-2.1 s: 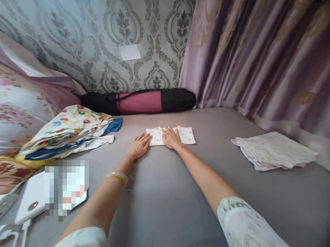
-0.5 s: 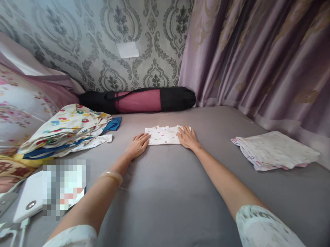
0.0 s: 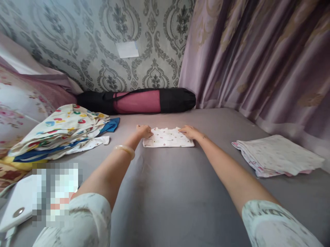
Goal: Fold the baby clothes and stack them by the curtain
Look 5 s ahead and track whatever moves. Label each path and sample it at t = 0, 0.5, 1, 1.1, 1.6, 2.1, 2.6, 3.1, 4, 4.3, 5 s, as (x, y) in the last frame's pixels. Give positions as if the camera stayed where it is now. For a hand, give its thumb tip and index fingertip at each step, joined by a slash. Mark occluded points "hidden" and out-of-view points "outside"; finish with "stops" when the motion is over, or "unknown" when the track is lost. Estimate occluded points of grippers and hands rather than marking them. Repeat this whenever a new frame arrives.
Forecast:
white baby garment with tiny print: (168, 138) (168, 138) (168, 137) (168, 138) (170, 135) (170, 163) stops
left hand: (152, 135)/(150, 136) (159, 131)/(157, 126) (152, 134)/(151, 131) (152, 133)/(151, 130) (147, 130)/(148, 126) (141, 169)/(150, 167) (159, 157)/(160, 151) (167, 167)/(164, 150) (166, 156)/(165, 147) (165, 156)/(162, 147) (160, 154)/(157, 147)
right hand: (183, 132)/(178, 131) (182, 132)/(182, 128) (185, 133)/(183, 130) (187, 133)/(184, 130) (195, 132)/(189, 130) (202, 164)/(190, 163) (177, 155)/(172, 148) (172, 163)/(170, 150) (169, 156)/(167, 146) (171, 155)/(170, 146) (175, 153)/(176, 144)

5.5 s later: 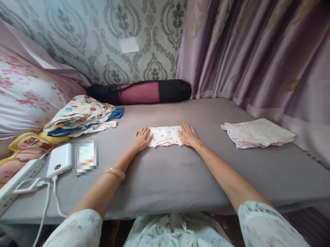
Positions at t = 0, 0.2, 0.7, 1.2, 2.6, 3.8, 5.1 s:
left hand: (152, 135)/(151, 130) (152, 136)/(151, 130) (152, 137)/(151, 131) (151, 137)/(151, 130) (141, 133)/(144, 128) (155, 140)/(154, 132) (157, 134)/(153, 129)

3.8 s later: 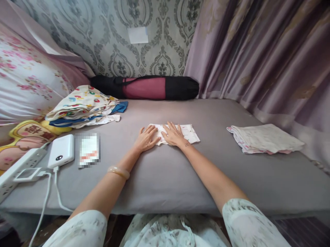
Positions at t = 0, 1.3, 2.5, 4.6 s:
white baby garment with tiny print: (173, 134) (173, 134) (173, 135) (271, 137)
left hand: (159, 138)/(159, 129) (162, 131)/(158, 126) (156, 133)/(150, 133) (254, 136)/(246, 138)
right hand: (163, 132)/(163, 125) (180, 131)/(185, 125) (190, 133)/(190, 133) (282, 132)/(285, 130)

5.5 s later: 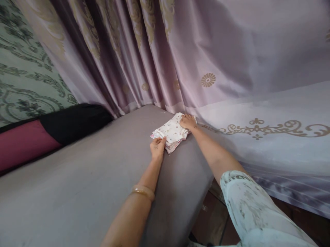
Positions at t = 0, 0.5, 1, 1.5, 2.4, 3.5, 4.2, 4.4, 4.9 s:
white baby garment with tiny print: (174, 129) (166, 132) stops
left hand: (166, 136)/(163, 139) (167, 138)/(162, 140) (160, 142)/(158, 141) (130, 157)/(127, 156) (78, 183)/(81, 180) outside unknown
right hand: (182, 119)/(182, 117) (167, 124)/(169, 121) (161, 132)/(161, 127) (157, 138)/(157, 131) (138, 143)/(139, 135) (77, 191)/(83, 177) stops

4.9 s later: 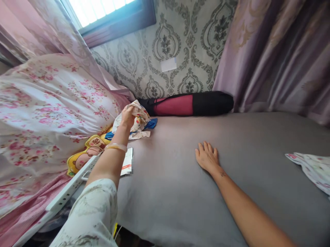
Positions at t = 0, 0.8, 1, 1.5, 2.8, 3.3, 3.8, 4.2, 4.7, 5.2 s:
baby shirt with colorful letters: (138, 117) (186, 138) (193, 139) (223, 159) (223, 155) (224, 154) (221, 155) stops
left hand: (135, 106)/(134, 106) (190, 127)/(188, 129) (187, 127)/(182, 129) (200, 134)/(198, 137) (209, 136)/(205, 137) (208, 135)/(207, 137) (209, 141)/(206, 138) (200, 138)/(201, 136) (199, 140)/(197, 139) (196, 134)/(195, 136)
right hand: (198, 150)/(200, 144) (198, 143)/(194, 136) (218, 131)/(212, 129) (247, 148)/(245, 150) (230, 134)/(227, 133) (236, 132)/(234, 139) (228, 143)/(227, 140) (230, 138)/(230, 140) (229, 132)/(228, 137) (234, 141)/(229, 144)

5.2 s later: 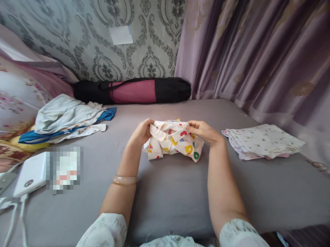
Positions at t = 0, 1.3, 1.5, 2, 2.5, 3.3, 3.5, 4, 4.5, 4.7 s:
baby shirt with colorful letters: (173, 141) (173, 129) (168, 135) (168, 109) (165, 109) (149, 167) (159, 165) (162, 164) (162, 151) (161, 151)
left hand: (155, 122)/(153, 124) (131, 109)/(134, 108) (119, 78)/(123, 80) (110, 30)/(117, 42) (121, 53)/(119, 62) (85, 52)/(78, 67) (130, 102)/(126, 106) (143, 120)/(141, 122) (143, 114)/(142, 115) (144, 115)/(140, 117)
right hand: (186, 126)/(184, 128) (212, 101)/(204, 99) (220, 77)/(210, 82) (208, 40)/(206, 45) (209, 39)/(210, 43) (198, 56)/(194, 65) (179, 102)/(180, 103) (173, 121)/(176, 121) (170, 115)/(172, 114) (173, 113)/(176, 114)

